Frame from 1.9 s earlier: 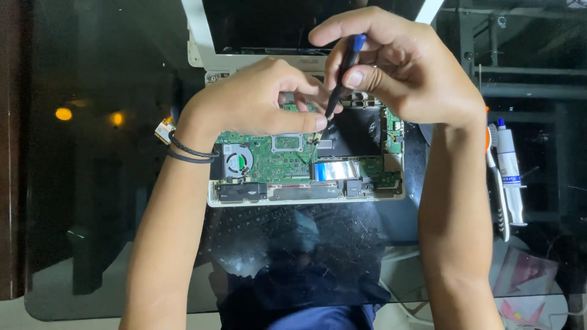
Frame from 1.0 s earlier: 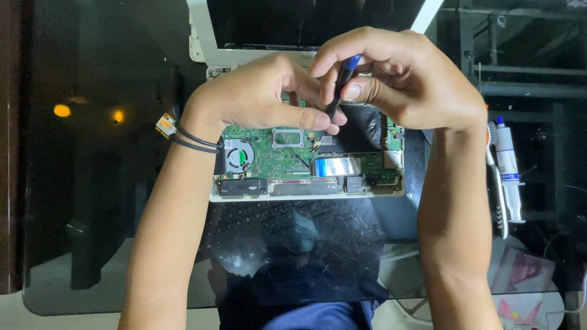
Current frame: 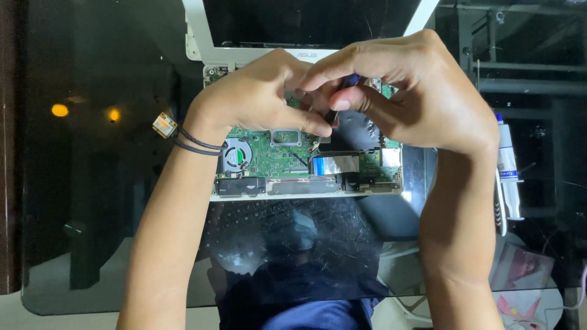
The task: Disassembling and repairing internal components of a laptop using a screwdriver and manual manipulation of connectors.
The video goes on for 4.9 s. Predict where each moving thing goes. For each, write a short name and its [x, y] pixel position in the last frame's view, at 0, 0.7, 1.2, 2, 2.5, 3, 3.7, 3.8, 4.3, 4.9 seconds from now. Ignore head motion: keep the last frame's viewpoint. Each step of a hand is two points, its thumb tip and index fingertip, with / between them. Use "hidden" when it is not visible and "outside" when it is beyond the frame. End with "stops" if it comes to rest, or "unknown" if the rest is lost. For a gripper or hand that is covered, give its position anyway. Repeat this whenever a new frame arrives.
black screwdriver with blue cap: [334, 112] [337, 114] [348, 99] [344, 109] [349, 85] [340, 111] [342, 115] [347, 100] [346, 111] [384, 77]
left hand: [330, 136]/[330, 117] [339, 136]/[330, 117] [340, 128]/[335, 121] [341, 137]/[329, 126] [343, 129]/[330, 121] [345, 135]/[329, 116] [339, 134]/[332, 131] [344, 138]/[329, 124] [330, 143]/[327, 131] [307, 157]/[307, 146]
right hand: [331, 92]/[308, 85] [343, 102]/[329, 85] [337, 107]/[339, 78] [332, 126]/[336, 87] [332, 98]/[342, 68] [333, 102]/[341, 81] [341, 117]/[341, 92] [330, 117]/[345, 81] [348, 93]/[356, 74] [411, 40]/[429, 24]

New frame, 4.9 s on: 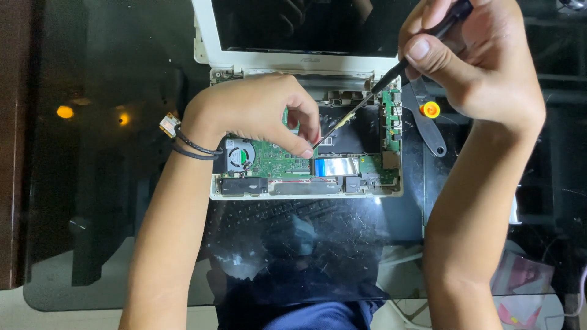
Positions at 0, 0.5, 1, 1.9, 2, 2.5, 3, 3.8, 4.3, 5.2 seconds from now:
black screwdriver with blue cap: [385, 81] [392, 78] [369, 83] [314, 55] [298, 55] [273, 42] [267, 43] [240, 20] [244, 31] [241, 45]
left hand: [310, 157]/[310, 147] [308, 129]/[306, 130] [338, 127]/[320, 125] [275, 84]/[278, 75] [264, 80]/[268, 72] [256, 60]/[264, 62] [256, 58]/[266, 62] [251, 32]/[246, 35] [261, 33]/[223, 44] [263, 57]/[225, 51]
right hand: [411, 45]/[428, 31] [417, 40]/[434, 28] [384, 50]/[407, 35] [335, 21]/outside [315, 23]/outside [286, 11]/outside [278, 17]/outside outside/[236, 0] [226, 9]/[237, 7] [227, 16]/[220, 4]

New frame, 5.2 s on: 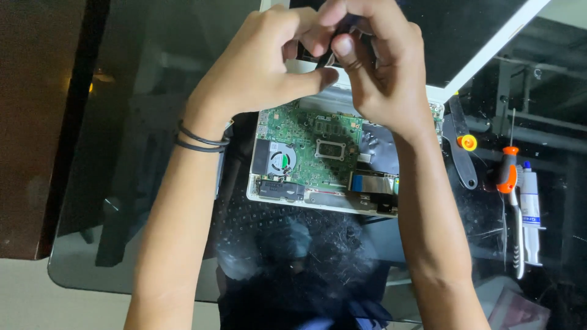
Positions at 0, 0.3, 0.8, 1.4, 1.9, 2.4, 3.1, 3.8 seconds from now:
black screwdriver with blue cap: [326, 58] [322, 53] [305, 62] [335, 58] [330, 63] [332, 56] [322, 42] [324, 37]
left hand: [333, 70]/[302, 60] [330, 69]/[323, 68] [323, 74]/[288, 66] [343, 60]/[304, 63] [332, 76]/[325, 71] [334, 66]/[295, 64] [328, 50]/[299, 54] [327, 55]/[320, 53]
right hand: [338, 32]/[326, 19] [329, 16]/[336, 0] [309, 33]/[305, 42] [331, 47]/[346, 51] [348, 29]/[342, 40] [344, 26]/[343, 24] [315, 14]/[338, 18] [333, 6]/[351, 1]

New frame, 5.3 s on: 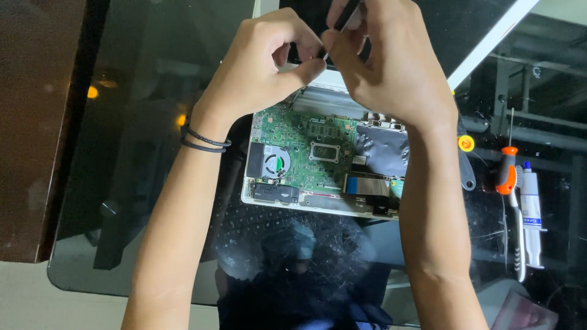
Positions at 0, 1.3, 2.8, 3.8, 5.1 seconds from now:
black screwdriver with blue cap: [332, 41] [345, 41] [358, 34] [298, 46] [296, 44]
left hand: [324, 60]/[316, 57] [285, 61]/[287, 61] [333, 66]/[338, 62] [294, 56]/[293, 62] [292, 53]/[297, 53]
right hand: [317, 34]/[338, 19] [358, 1]/[371, 5] outside [305, 19]/outside [302, 18]/outside

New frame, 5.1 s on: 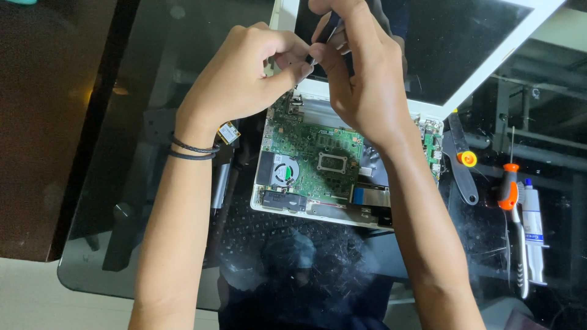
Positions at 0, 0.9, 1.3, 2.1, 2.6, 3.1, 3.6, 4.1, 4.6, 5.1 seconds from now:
black screwdriver with blue cap: [312, 60] [297, 55] [299, 47] [303, 48] [300, 53] [305, 54] [306, 40] [309, 44] [315, 37] [310, 41]
left hand: [307, 68]/[311, 68] [310, 66]/[280, 69] [310, 57]/[275, 62] [318, 58]/[271, 63] [313, 69]/[283, 65] [302, 64]/[301, 60] [315, 57]/[281, 59] [311, 55]/[305, 52] [314, 51]/[306, 45] [315, 51]/[302, 44]
right hand: [319, 37]/[317, 10] [308, 33]/[282, 18] [303, 39]/[288, 8] [302, 38]/outside [315, 38]/[292, 26] [315, 28]/[315, 29] [308, 41]/[318, 42] [321, 24]/[326, 23] [326, 14]/[331, 23] [313, 18]/[327, 26]

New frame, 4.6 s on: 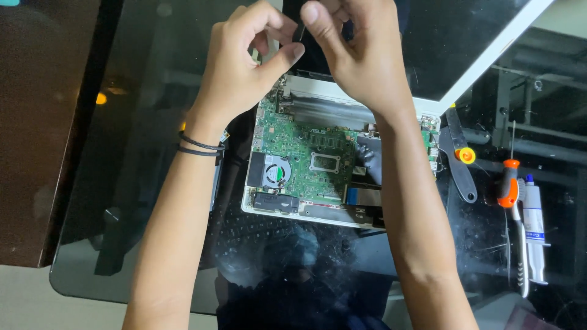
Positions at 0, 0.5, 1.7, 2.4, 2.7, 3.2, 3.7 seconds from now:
black screwdriver with blue cap: [299, 33] [294, 38] [338, 20] [340, 32] [341, 32] [295, 50] [281, 61]
left hand: [300, 48]/[291, 41] [301, 47]/[286, 41] [274, 94]/[277, 86] [303, 70]/[305, 77] [298, 81]/[302, 85] [277, 78]/[289, 73] [276, 84]/[277, 92]
right hand: [307, 9]/[315, 18] [293, 13]/[311, 21] outside outside outside [307, 21]/[309, 2] [284, 32]/outside

